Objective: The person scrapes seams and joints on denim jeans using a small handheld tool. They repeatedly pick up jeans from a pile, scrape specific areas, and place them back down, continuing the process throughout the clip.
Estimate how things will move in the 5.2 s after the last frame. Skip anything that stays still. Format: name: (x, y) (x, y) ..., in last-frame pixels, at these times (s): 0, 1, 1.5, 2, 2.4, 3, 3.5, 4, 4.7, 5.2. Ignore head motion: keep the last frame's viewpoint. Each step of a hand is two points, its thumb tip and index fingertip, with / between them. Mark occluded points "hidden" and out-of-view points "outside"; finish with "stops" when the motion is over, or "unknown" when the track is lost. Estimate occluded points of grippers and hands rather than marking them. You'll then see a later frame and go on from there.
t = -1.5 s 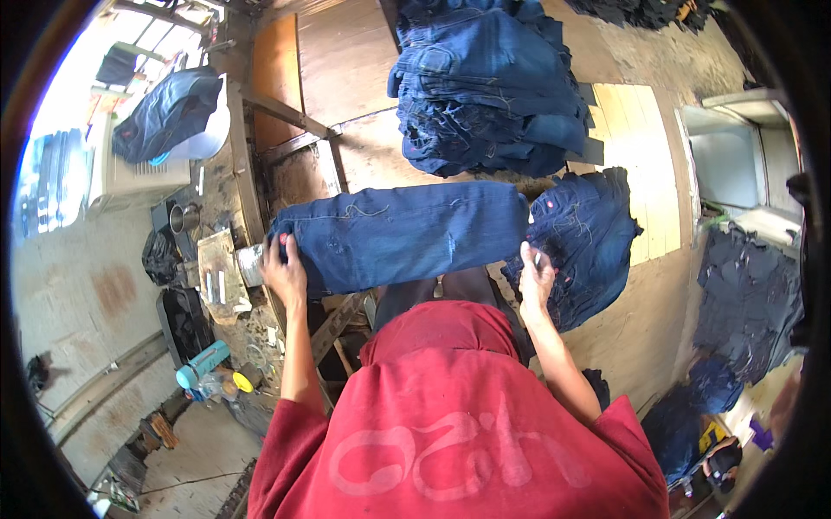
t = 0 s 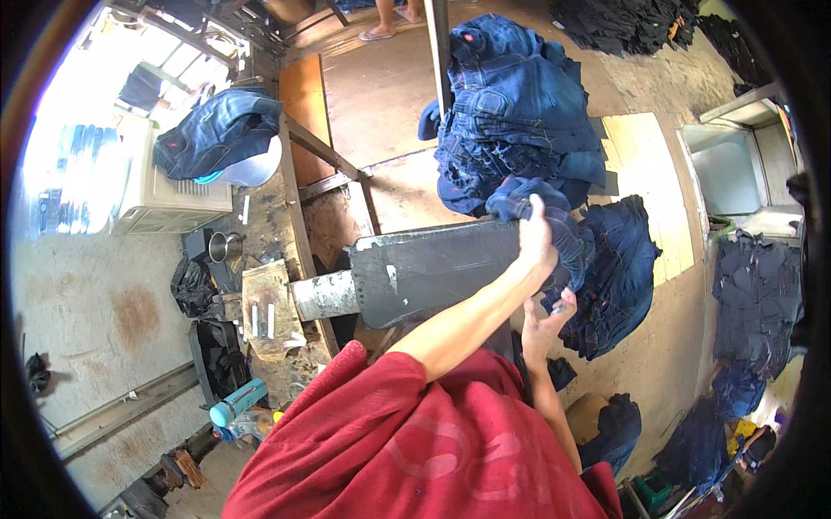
blue denim jeans: (552, 234) (468, 251) (445, 278) (459, 269) (450, 252) (453, 260) (452, 257) (452, 263) stops
small metal scraping tool: (558, 308) (434, 316) (476, 316) (446, 277) (438, 246) (450, 268) (443, 255) (445, 263) (447, 266) (449, 274)
left hand: (532, 192)/(547, 195) (371, 214)/(393, 209) (342, 330)/(338, 322) (480, 227)/(447, 236) (476, 211)/(453, 214) (473, 205)/(452, 216) stops
right hand: (527, 298)/(564, 290) (419, 322)/(434, 308) (471, 318)/(475, 312) (447, 286)/(446, 275) (439, 256)/(438, 250) (448, 273)/(458, 269) (444, 263)/(443, 255) (446, 273)/(446, 267) (449, 279)/(448, 273) (450, 277)/(451, 279)

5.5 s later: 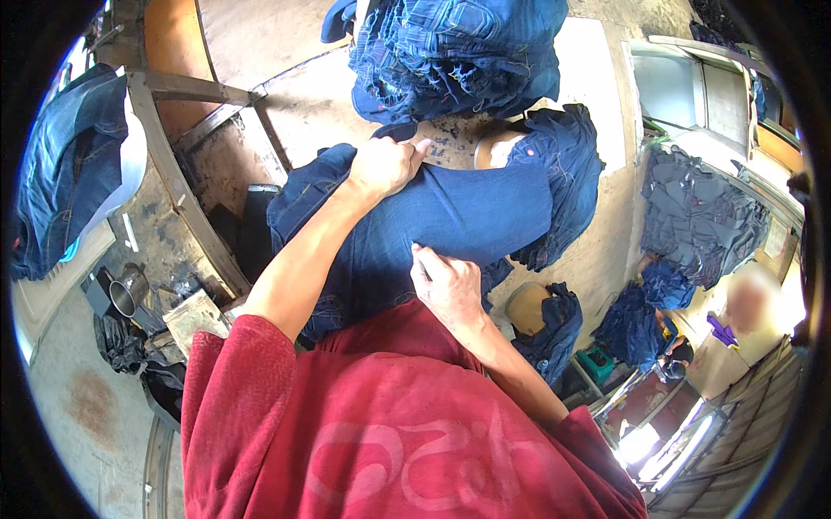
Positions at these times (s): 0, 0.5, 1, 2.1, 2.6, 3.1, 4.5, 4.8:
blue denim jeans: (410, 231) (410, 222) (404, 221) (406, 221) (409, 221) (392, 215) (478, 6) (478, 6)
blue denim jeans: (571, 184) (571, 184) (571, 184) (571, 184) (571, 184) (571, 184) (563, 192) (583, 198)
small metal scraping tool: (415, 247) (433, 246) (417, 238) (457, 252) (460, 247) (538, 201) hidden (588, 239)
left hand: (428, 147)/(399, 164) (435, 156)/(404, 163) (372, 256)/(367, 250) (411, 269)/(411, 277) (386, 285)/(387, 276) (265, 213)/(256, 209) (225, 110)/(214, 102) (548, 218)/(549, 209)
right hand: (418, 255)/(419, 257) (430, 254)/(430, 245) (414, 234)/(423, 238) (427, 258)/(430, 257) (435, 252)/(436, 247) (524, 188)/(522, 199) (534, 245)/(545, 233) (578, 242)/(590, 239)

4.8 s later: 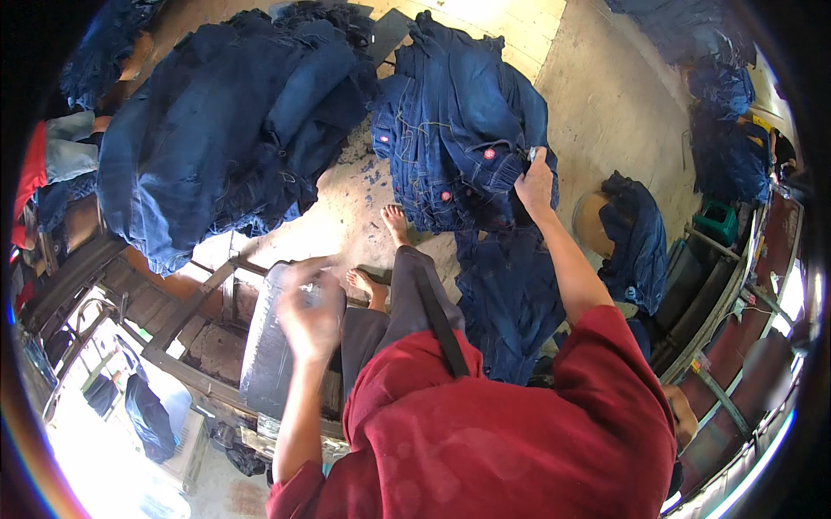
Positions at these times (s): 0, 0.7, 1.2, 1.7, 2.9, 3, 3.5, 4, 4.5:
blue denim jeans: (470, 123) (380, 192) (298, 335) (301, 310) (294, 326) (294, 327) (297, 309) (279, 345) (290, 363)
small metal scraping tool: (532, 154) (365, 266) (382, 322) (398, 199) outside outside outside (206, 444) (237, 395)
left hand: (331, 277)/(326, 267) (262, 207)/(283, 193) (237, 387)/(243, 374) (268, 378)/(244, 378) (255, 360)/(238, 355) (244, 370)/(239, 364) (283, 362)/(259, 365) (392, 245)/(359, 226) (391, 246)/(368, 231)
right hand: (524, 167)/(534, 152) (371, 264)/(360, 243) (342, 330)/(357, 303) (382, 153)/(375, 163) outside outside/(502, 2) outside (197, 398)/(202, 412) (241, 388)/(225, 396)

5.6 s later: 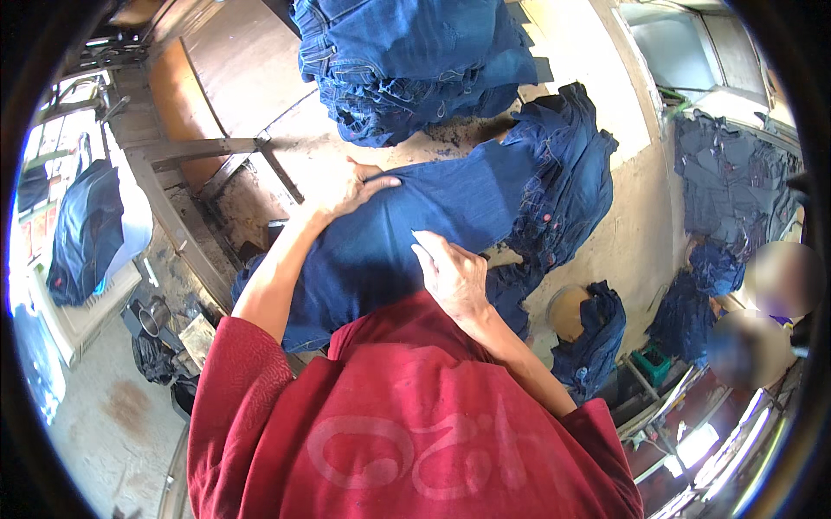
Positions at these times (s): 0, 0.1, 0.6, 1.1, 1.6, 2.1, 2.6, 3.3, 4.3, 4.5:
blue denim jeans: (396, 240) (393, 235) (383, 238) stops
small metal scraping tool: (418, 239) (412, 231) (403, 215) (417, 248) (402, 206) (405, 206) (407, 207) (415, 222) (464, 206) (441, 224)
left hand: (394, 188)/(374, 184) (396, 181)/(375, 176) (404, 181)/(385, 176) (406, 180)/(386, 177) (407, 179)/(387, 176) (406, 180)/(386, 178) (406, 180)/(389, 177) (407, 181)/(389, 178) (388, 183)/(376, 177) (361, 267)/(354, 251)
right hand: (420, 250)/(422, 233) (415, 243)/(414, 229) (407, 228)/(406, 218) (416, 258)/(415, 243) (407, 220)/(406, 213) (407, 214)/(410, 219) (408, 214)/(411, 218) (416, 226)/(418, 228) (445, 211)/(457, 203) (428, 228)/(440, 217)

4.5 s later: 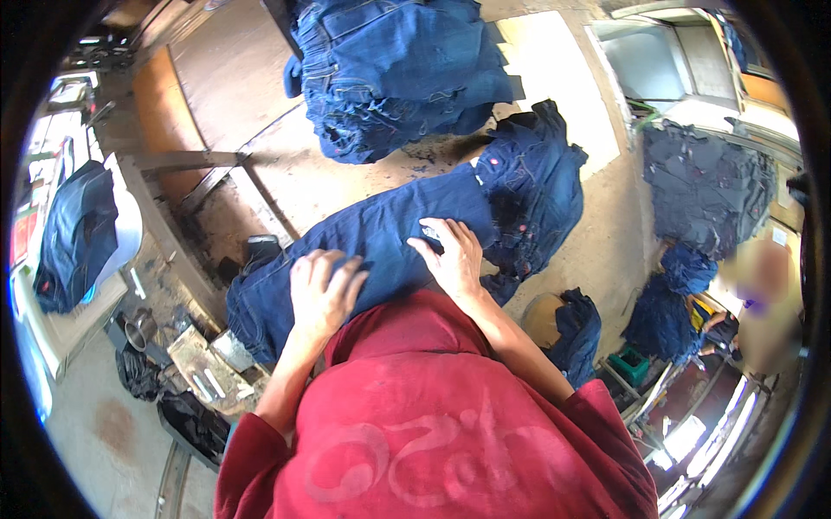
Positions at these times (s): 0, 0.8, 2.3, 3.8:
blue denim jeans: (374, 253) (363, 264) (355, 253) (358, 252)
small metal scraping tool: (430, 234) (393, 263) (337, 264) (346, 264)
left hand: (355, 276)/(349, 260) (327, 242)/(309, 228) (330, 244)/(322, 235) (329, 238)/(325, 227)
right hand: (418, 238)/(428, 227) (389, 266)/(391, 247) (336, 267)/(339, 268) (343, 267)/(346, 267)

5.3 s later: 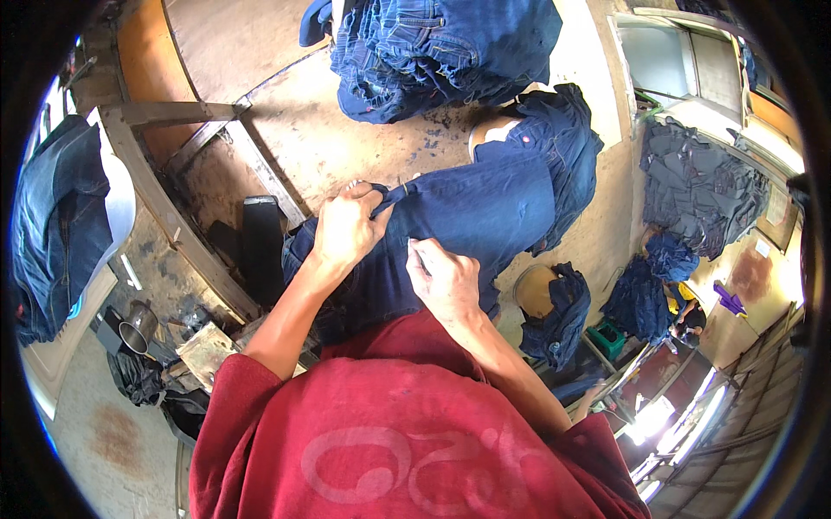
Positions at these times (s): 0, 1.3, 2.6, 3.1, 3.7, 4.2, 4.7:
blue denim jeans: (422, 234) (430, 241) (431, 265) (433, 271) (435, 269) (434, 270) (424, 260)
small metal scraping tool: (413, 244) (511, 268) (448, 358) (446, 361) (441, 359) (448, 346) (439, 342)
left hand: (385, 209)/(381, 195) (334, 331)/(345, 300) (385, 341)/(386, 319) (391, 351)/(392, 322) (389, 350)/(389, 318) (389, 354)/(391, 317) (384, 353)/(381, 309)
right hand: (411, 253)/(416, 256) (505, 269)/(506, 259) (450, 352)/(456, 351) (445, 356)/(456, 353) (444, 352)/(453, 350) (446, 346)/(451, 339) (437, 347)/(439, 335)

